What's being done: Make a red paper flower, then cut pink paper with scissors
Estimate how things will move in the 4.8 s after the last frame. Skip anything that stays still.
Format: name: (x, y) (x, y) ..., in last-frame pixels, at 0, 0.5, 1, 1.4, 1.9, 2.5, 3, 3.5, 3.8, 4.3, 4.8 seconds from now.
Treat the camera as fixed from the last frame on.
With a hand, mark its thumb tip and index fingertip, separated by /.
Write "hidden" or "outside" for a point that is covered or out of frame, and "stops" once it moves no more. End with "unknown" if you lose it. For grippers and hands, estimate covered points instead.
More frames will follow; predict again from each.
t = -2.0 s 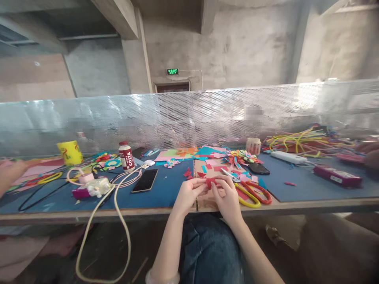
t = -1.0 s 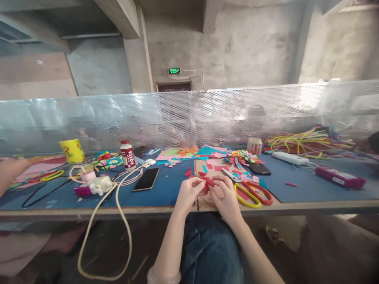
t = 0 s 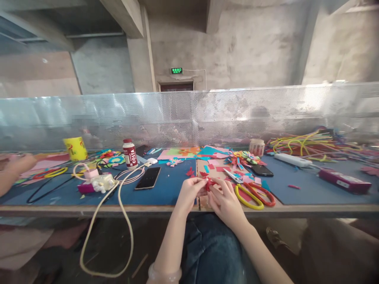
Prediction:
left hand: (208, 180)/(209, 183) (210, 181)/(210, 182) (213, 185)/(213, 184) (212, 186)/(214, 183) (211, 185)/(211, 184) (212, 186)/(213, 184) (214, 187)/(211, 188) (216, 190)/(215, 190) (215, 189)/(213, 191) (216, 189)/(215, 190) (210, 182)/(208, 184)
right hand: (211, 194)/(206, 189) (221, 181)/(217, 180) (215, 182)/(213, 185) (216, 182)/(213, 184) (215, 184)/(215, 187) (216, 186)/(216, 189) (213, 183)/(213, 187) (215, 181)/(215, 185) (216, 184)/(217, 185) (216, 184)/(217, 187) (214, 186)/(211, 184)

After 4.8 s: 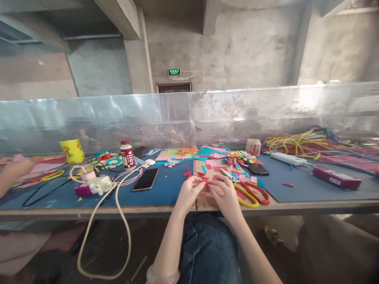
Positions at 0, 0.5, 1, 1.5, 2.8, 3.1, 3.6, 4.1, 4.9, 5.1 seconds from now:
left hand: (206, 182)/(205, 184) (207, 180)/(207, 183) (206, 181)/(206, 187) (206, 182)/(208, 187) (211, 187)/(212, 186) (211, 187)/(211, 187) (210, 190)/(208, 184) (212, 190)/(208, 183) (210, 185)/(207, 184) (209, 184)/(207, 181)

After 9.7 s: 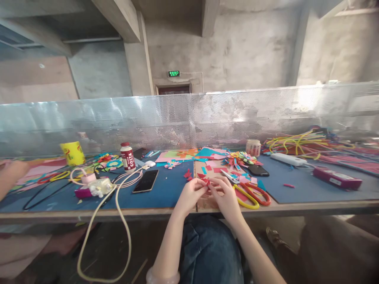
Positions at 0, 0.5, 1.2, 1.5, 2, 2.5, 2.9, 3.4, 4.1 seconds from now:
left hand: (209, 187)/(207, 187) (209, 187)/(207, 185) (209, 187)/(208, 181) (208, 184)/(204, 185) (208, 186)/(206, 182) (209, 186)/(205, 179) (209, 188)/(205, 180) (209, 189)/(206, 182) (209, 190)/(206, 183)
right hand: (210, 185)/(207, 181) (212, 187)/(206, 181) (211, 186)/(208, 183) (211, 185)/(209, 182) (208, 188)/(206, 190) (212, 189)/(209, 194) (211, 189)/(210, 192) (211, 188)/(211, 188) (210, 188)/(211, 189)

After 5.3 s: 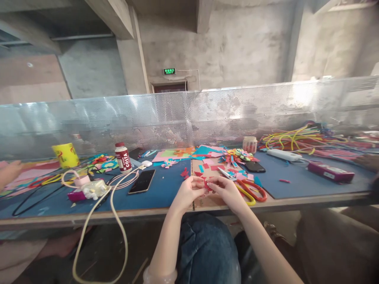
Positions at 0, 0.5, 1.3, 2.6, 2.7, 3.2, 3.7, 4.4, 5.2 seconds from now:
small red paper flower: (207, 185) (206, 184) (205, 184) (201, 179) (201, 180) (202, 180) (203, 181) stops
left hand: (208, 190)/(203, 182) (207, 189)/(205, 186) (208, 187)/(205, 186) (202, 182)/(198, 180) (202, 182)/(198, 180) (202, 182)/(198, 181) (203, 182)/(200, 178) (202, 183)/(202, 182) (202, 179)/(204, 180)
right hand: (208, 184)/(206, 183) (209, 187)/(206, 183) (207, 185)/(211, 188) (203, 186)/(203, 187) (203, 185)/(202, 186) (205, 184)/(205, 189) (208, 183)/(207, 190) stops

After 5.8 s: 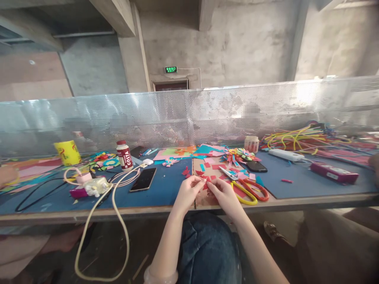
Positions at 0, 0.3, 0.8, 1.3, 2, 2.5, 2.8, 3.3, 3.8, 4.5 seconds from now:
right hand: (207, 182)/(208, 189) (207, 181)/(209, 190) (207, 181)/(209, 189) (209, 180)/(206, 187) (210, 180)/(207, 181) (208, 181)/(207, 183) (209, 180)/(207, 184) (211, 188)/(202, 182) (213, 183)/(207, 181) (208, 180)/(208, 183)

